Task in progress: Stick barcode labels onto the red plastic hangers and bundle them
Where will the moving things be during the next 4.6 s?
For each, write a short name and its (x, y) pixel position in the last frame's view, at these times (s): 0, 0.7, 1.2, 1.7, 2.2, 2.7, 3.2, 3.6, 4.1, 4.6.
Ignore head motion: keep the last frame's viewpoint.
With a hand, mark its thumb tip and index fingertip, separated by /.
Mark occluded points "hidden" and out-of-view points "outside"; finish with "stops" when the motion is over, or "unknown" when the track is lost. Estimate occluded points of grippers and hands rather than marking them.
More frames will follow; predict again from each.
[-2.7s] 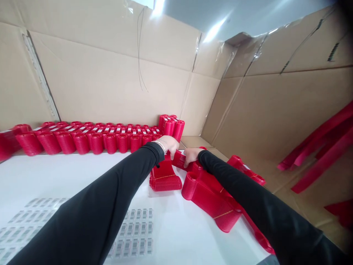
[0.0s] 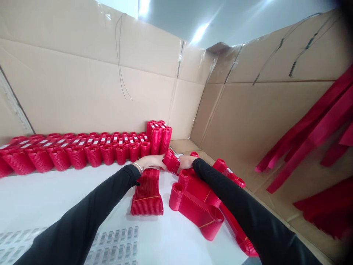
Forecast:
stack of labeled red hangers: hidden (161, 143) (24, 201) (32, 202) (32, 202) (33, 202) (27, 204) (38, 202) (29, 209) (23, 210)
rubber band: hidden hidden hidden (93, 191) (93, 192) (83, 173) (74, 186) (81, 190) (78, 194) (76, 195)

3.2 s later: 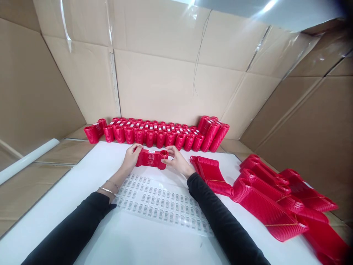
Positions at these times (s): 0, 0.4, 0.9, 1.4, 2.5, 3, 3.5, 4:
stack of labeled red hangers: (152, 158) (152, 159) (150, 162) (149, 162) (112, 148) (104, 145) (102, 150) (102, 150)
rubber band: (164, 155) (164, 160) (163, 162) (162, 162) (129, 147) (115, 140) stops
left hand: (142, 147)/(143, 149) (142, 147)/(143, 149) (139, 148)/(141, 150) (138, 148)/(140, 150) (111, 142)/(108, 142) (101, 145)/(93, 139) (107, 140)/(92, 126) (160, 156)/(159, 145)
right hand: (162, 160)/(165, 150) (159, 171)/(162, 157) (162, 172)/(159, 157) (164, 173)/(159, 155) (170, 163)/(167, 149) unknown

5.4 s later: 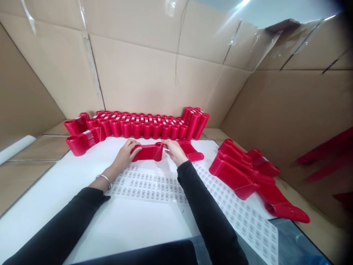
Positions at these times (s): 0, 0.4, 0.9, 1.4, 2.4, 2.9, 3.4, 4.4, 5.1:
thin stack of red hangers: hidden hidden hidden (145, 146) (146, 139) (157, 170) (159, 161) (154, 165) (152, 168)
barcode label: hidden hidden hidden hidden hidden hidden hidden (138, 176) (152, 171)
left hand: (140, 147)/(142, 146) (140, 147)/(142, 145) (139, 152)/(140, 143) (140, 151)/(141, 143) (137, 133)/(139, 133) (152, 156)/(151, 151) unknown
right hand: (163, 140)/(160, 143) (164, 151)/(165, 153) (157, 155)/(153, 148) (158, 153)/(154, 148) (157, 148)/(154, 142) (166, 185)/(160, 183) (168, 176)/(164, 174) (165, 179)/(162, 179) (163, 182)/(160, 182)

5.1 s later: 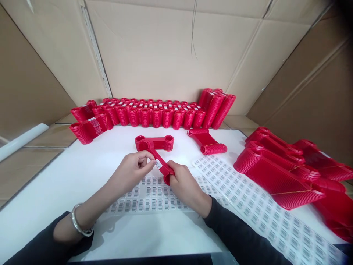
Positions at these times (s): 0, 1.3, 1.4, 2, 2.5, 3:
barcode label: (158, 163) (155, 186) (154, 188) (154, 186) (152, 188) (151, 191)
barcode label: hidden hidden (142, 170) (148, 165) (157, 166) (155, 165)
left hand: (157, 161)/(154, 168) (144, 167)/(142, 172) (143, 170)/(143, 174) (151, 166)/(147, 172) (156, 163)/(153, 172) (146, 151)/(141, 144)
right hand: (172, 177)/(168, 177) (173, 178)/(167, 179) (172, 180)/(165, 180) (172, 178)/(165, 179) (171, 179)/(165, 181) (169, 181)/(161, 180)

